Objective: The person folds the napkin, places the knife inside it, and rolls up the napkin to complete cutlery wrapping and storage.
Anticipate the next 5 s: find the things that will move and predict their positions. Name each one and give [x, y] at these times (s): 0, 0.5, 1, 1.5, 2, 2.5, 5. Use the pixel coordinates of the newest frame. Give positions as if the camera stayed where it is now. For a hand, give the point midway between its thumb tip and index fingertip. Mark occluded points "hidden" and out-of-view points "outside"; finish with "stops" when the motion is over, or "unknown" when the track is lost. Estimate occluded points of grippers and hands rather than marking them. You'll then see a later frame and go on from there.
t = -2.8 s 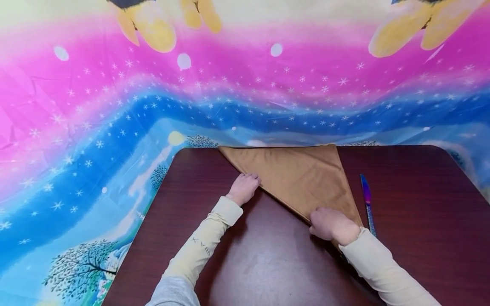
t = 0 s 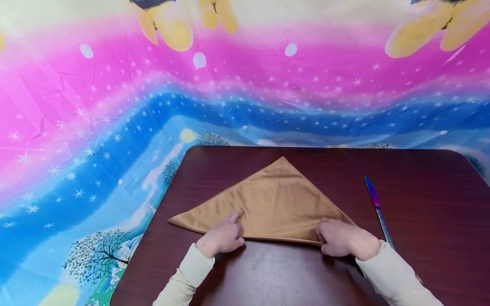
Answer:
golden-brown cloth napkin: [277, 205] [277, 208] [276, 213] [297, 218] stops
left hand: [241, 242] [240, 247] [243, 237] [217, 225] [206, 224] [194, 225] [226, 234]
right hand: [330, 248] [333, 252] [335, 252] [336, 247] [336, 247] [345, 250] [383, 239]

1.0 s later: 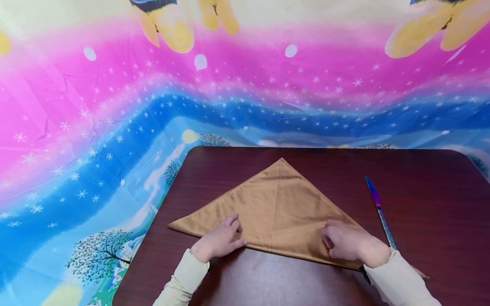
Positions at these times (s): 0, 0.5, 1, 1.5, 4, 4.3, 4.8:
golden-brown cloth napkin: [277, 213] [298, 219] stops
left hand: [244, 238] [218, 226] [207, 225] [196, 225] [228, 234] stops
right hand: [336, 252] [337, 248] [337, 248] [346, 250] [384, 240] [390, 230] [391, 226]

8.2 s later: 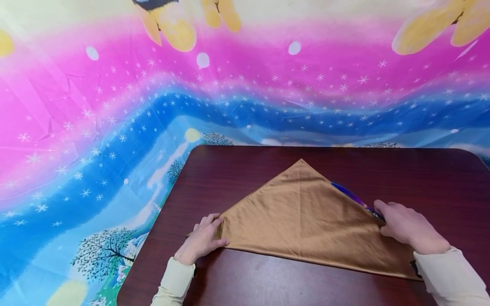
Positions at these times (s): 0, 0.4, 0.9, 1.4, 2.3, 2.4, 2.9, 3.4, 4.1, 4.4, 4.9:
iridescent table knife: [366, 207] [360, 207] [353, 208] [345, 211] [330, 218] [328, 219] [320, 225] [313, 232] [304, 240] [301, 244] [300, 245]
right hand: [385, 224] [378, 225] [371, 224] [365, 225] [352, 230] [352, 231] [343, 235] [338, 240] [327, 244] [325, 247] [324, 249]

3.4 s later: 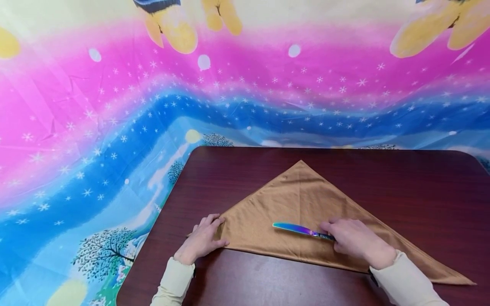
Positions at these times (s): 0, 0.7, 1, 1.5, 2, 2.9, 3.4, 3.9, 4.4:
iridescent table knife: [312, 233] [303, 241] [301, 244] stops
right hand: [337, 240] [326, 245] [324, 248] [323, 249] [322, 249] [320, 250] [341, 244] [353, 248] [350, 245]

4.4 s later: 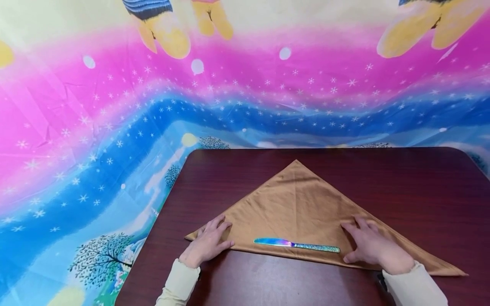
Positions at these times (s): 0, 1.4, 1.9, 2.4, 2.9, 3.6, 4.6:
golden-brown cloth napkin: [296, 218] [294, 199] stops
iridescent table knife: [296, 245] [293, 223] stops
left hand: [234, 233] [235, 215] [217, 215] [196, 220] [196, 223] [197, 222] [200, 220]
right hand: [346, 243] [341, 222] [343, 221] [350, 221] stops

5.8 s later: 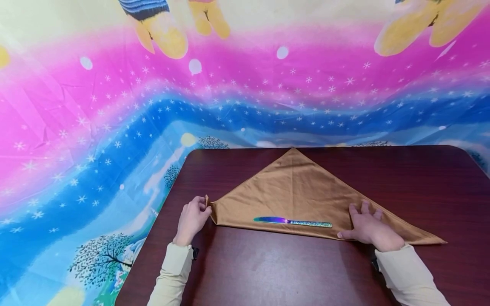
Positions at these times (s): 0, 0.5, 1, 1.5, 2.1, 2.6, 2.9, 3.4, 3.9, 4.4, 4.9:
left hand: [210, 205] [214, 200] [218, 194] [226, 191] [237, 188] [246, 184] [254, 183] [265, 186] [275, 191] [287, 197] [297, 208]

